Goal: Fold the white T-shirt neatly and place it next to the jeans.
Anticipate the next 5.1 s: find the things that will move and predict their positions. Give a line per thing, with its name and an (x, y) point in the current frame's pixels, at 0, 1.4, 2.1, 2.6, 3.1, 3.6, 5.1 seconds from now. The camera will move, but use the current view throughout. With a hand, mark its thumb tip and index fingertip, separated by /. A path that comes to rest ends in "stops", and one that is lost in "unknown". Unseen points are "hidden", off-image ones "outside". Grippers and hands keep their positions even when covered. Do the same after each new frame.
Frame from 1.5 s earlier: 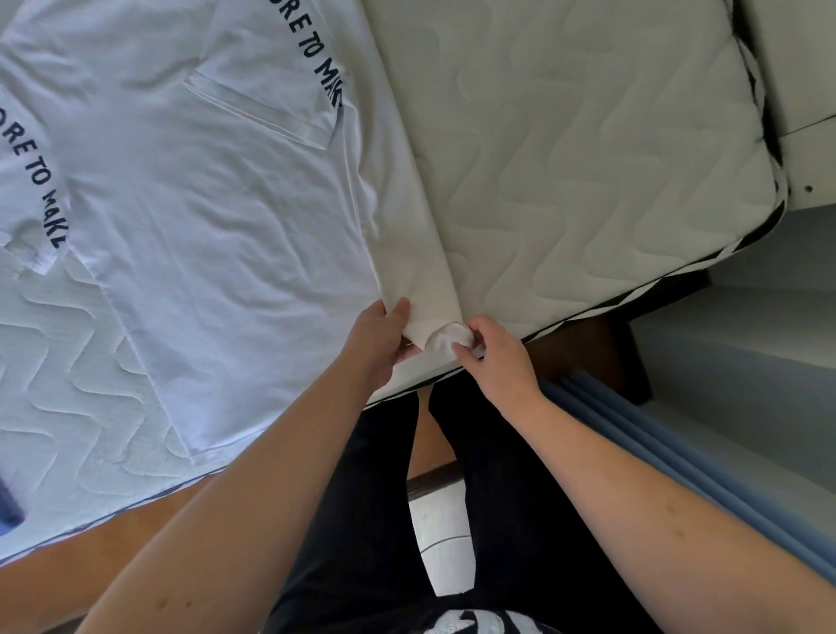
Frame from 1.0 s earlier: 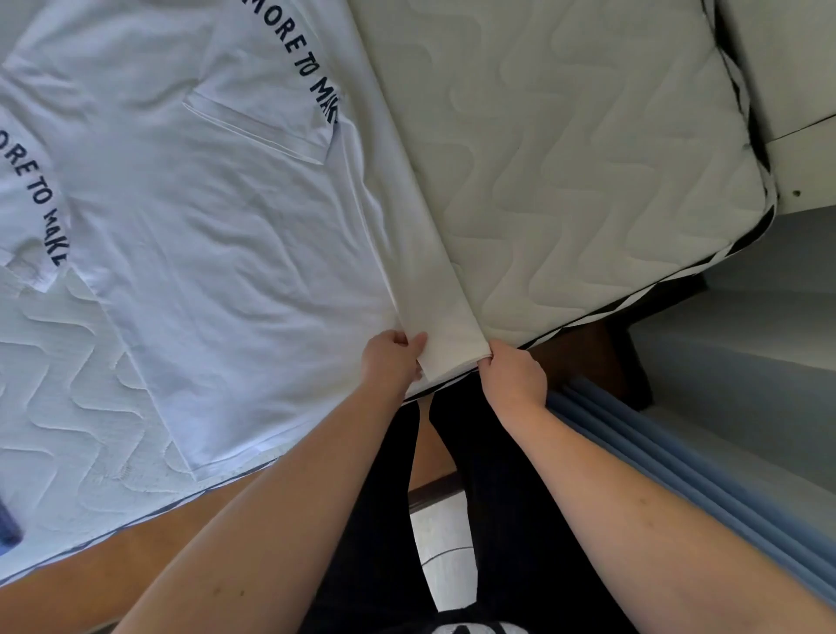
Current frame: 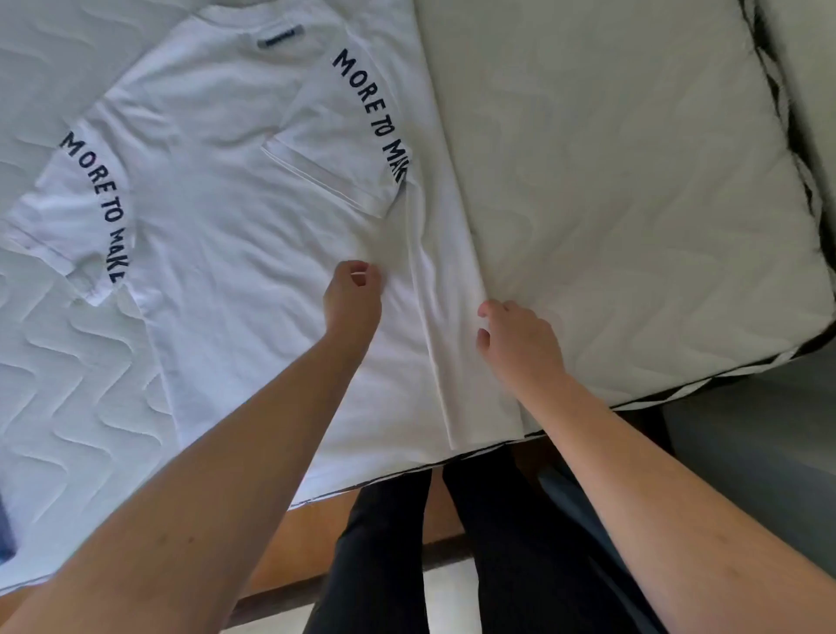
left hand: (371, 266)/(371, 269) (328, 135)/(328, 154) (297, 121)/(292, 136) (272, 88)/(269, 101) (306, 119)/(286, 122) (417, 227)/(393, 235) (451, 375)/(434, 401)
right hand: (485, 324)/(487, 307) (428, 200)/(411, 188) (416, 192)/(406, 177) (359, 189)/(345, 143) (406, 208)/(396, 183) (442, 243)/(458, 238) (504, 360)/(518, 368)

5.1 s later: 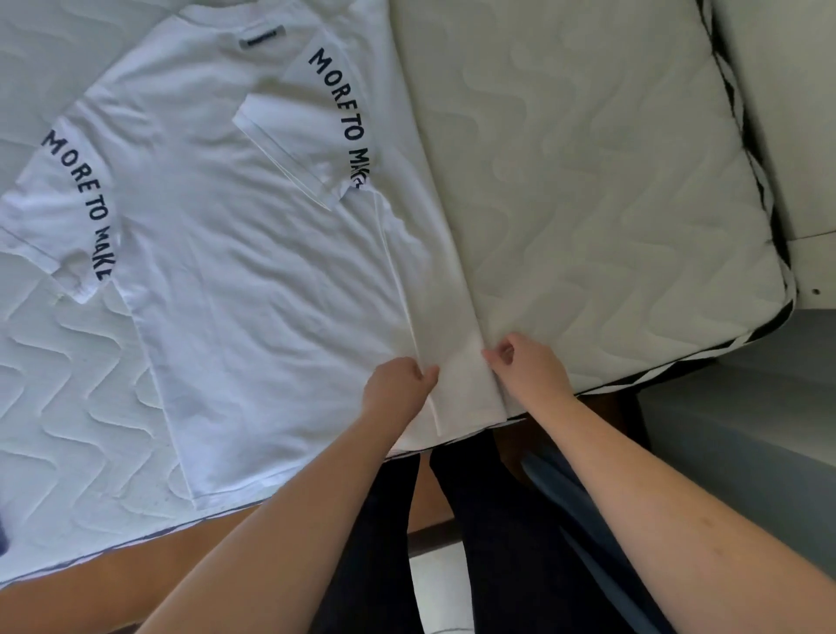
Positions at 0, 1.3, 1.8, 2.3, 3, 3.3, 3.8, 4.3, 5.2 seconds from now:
white T-shirt with black lettering: (281, 229) (301, 234) (303, 221) (292, 228) (301, 243) (301, 243) (304, 239) (303, 227) (337, 217)
left hand: (433, 365)/(417, 389) outside outside (342, 172)/(335, 141) (174, 255)/(157, 229) (62, 292)/(45, 298) (58, 234)/(61, 243) (112, 168)/(100, 160) (125, 95)/(146, 60)
right hand: (484, 349)/(497, 356) (417, 151)/(420, 163) (422, 117)/(434, 132) (398, 195)/(383, 163) (279, 204)/(266, 182) (212, 235)/(201, 214) (148, 207)/(162, 194) (149, 91)/(143, 121) (186, 98)/(186, 118)

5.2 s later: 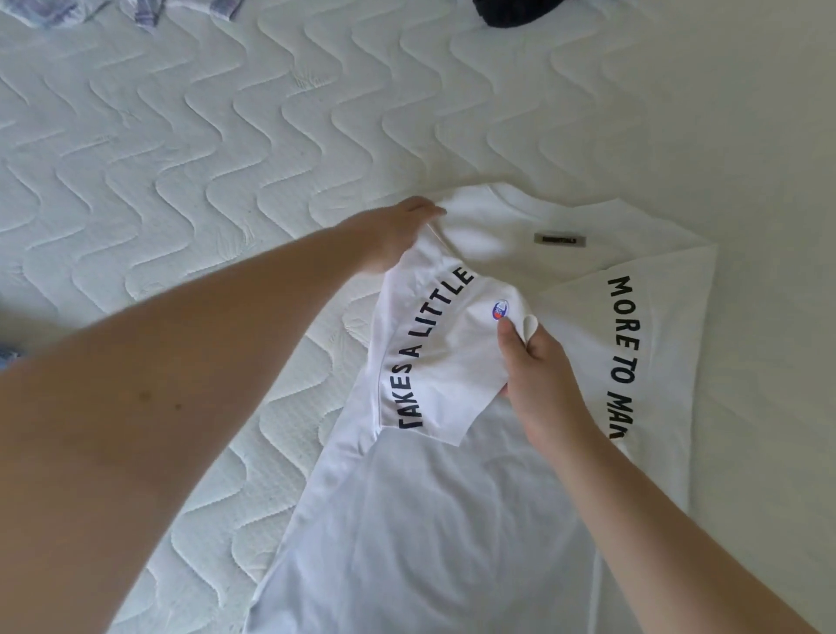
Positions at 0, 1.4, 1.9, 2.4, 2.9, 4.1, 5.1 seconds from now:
left hand: (402, 234)/(438, 209) (401, 293)/(384, 283) (371, 452)/(374, 459) (385, 492)/(384, 508) (383, 517)/(388, 538) outside outside
right hand: (501, 314)/(480, 322) (448, 429)/(446, 456) (383, 520)/(387, 500) (405, 560)/(391, 560) (392, 631)/(388, 606) outside outside

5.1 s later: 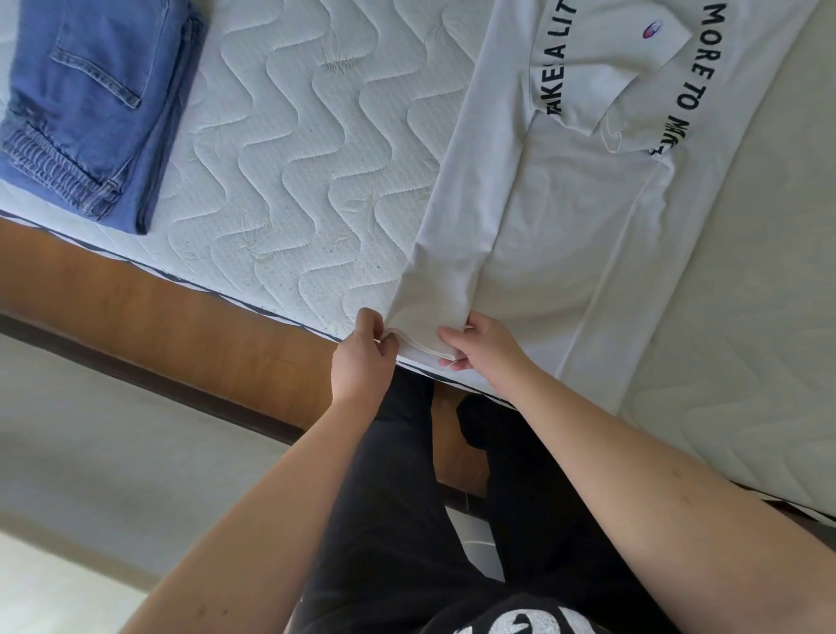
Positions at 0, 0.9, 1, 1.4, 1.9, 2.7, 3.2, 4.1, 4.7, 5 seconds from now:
white T-shirt with black lettering: (581, 163) (583, 162) (584, 160) (589, 152) (598, 156) (598, 159) (599, 160) (596, 162) (583, 162) (583, 164)
left hand: (384, 337)/(380, 334) (375, 369)/(394, 343) (385, 358)/(394, 334) (414, 310)/(401, 311) (396, 333)/(399, 346) (589, 317)/(580, 325) (578, 344)/(567, 332) (583, 315)/(569, 311) (626, 233)/(609, 238) (648, 163)/(658, 130)
right hand: (438, 330)/(439, 325) (466, 305)/(475, 323) (482, 305)/(494, 317) (612, 355)/(652, 359) (587, 407)/(589, 408) (554, 394)/(555, 392) (544, 397)/(559, 402) (637, 353)/(638, 363) (675, 255)/(686, 262) (704, 206)/(709, 211)

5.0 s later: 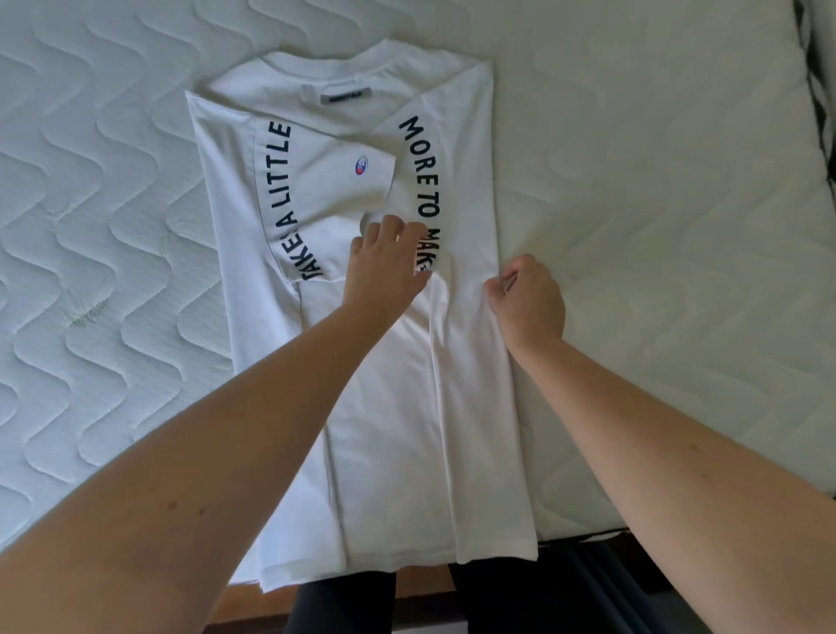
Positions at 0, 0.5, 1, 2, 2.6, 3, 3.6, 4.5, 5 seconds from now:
left hand: (422, 267)/(415, 233) (434, 120)/(421, 86) (409, 102)/(395, 108) (332, 115)/(348, 105) (270, 173)/(259, 145) (261, 146)/(258, 161) (262, 225)/(234, 202) (328, 161)/(332, 146) (360, 223)/(345, 204)
right hand: (496, 278)/(506, 277) (414, 264)/(445, 246) (426, 272)/(431, 261) (419, 258)/(430, 247) (354, 178)/(360, 168) (277, 261)/(251, 245) (328, 266)/(330, 232) (410, 150)/(404, 147) (366, 112)/(362, 100)

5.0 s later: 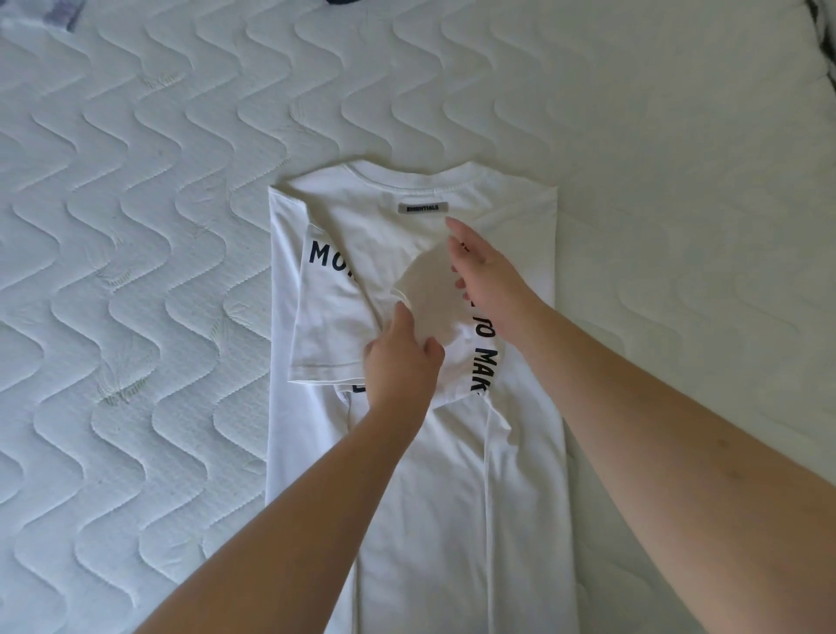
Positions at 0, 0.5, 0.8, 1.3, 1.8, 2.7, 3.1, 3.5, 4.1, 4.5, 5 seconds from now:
white T-shirt with black lettering: (418, 405) (415, 402) (415, 401) (414, 400) (413, 403) (416, 402) (416, 399) (418, 398) (415, 385) (419, 400) (419, 410)
left hand: (426, 337)/(411, 314) (464, 365)/(431, 330) (430, 367)/(444, 333) (465, 261)/(458, 256) (485, 229)/(476, 225) (357, 160)/(339, 161) (343, 165)/(331, 167) (304, 195)/(293, 189) (377, 335)/(360, 291) (393, 416)/(386, 368) (381, 612)/(362, 548)
right hand: (451, 236)/(444, 219) (484, 278)/(501, 283) (493, 293)/(496, 296) (534, 234)/(547, 228) (544, 201)/(556, 210) (516, 172)/(533, 172) (534, 185)/(547, 180) (496, 170)/(504, 166) (433, 332)/(451, 289) (446, 406)/(457, 360) (476, 615)/(497, 550)

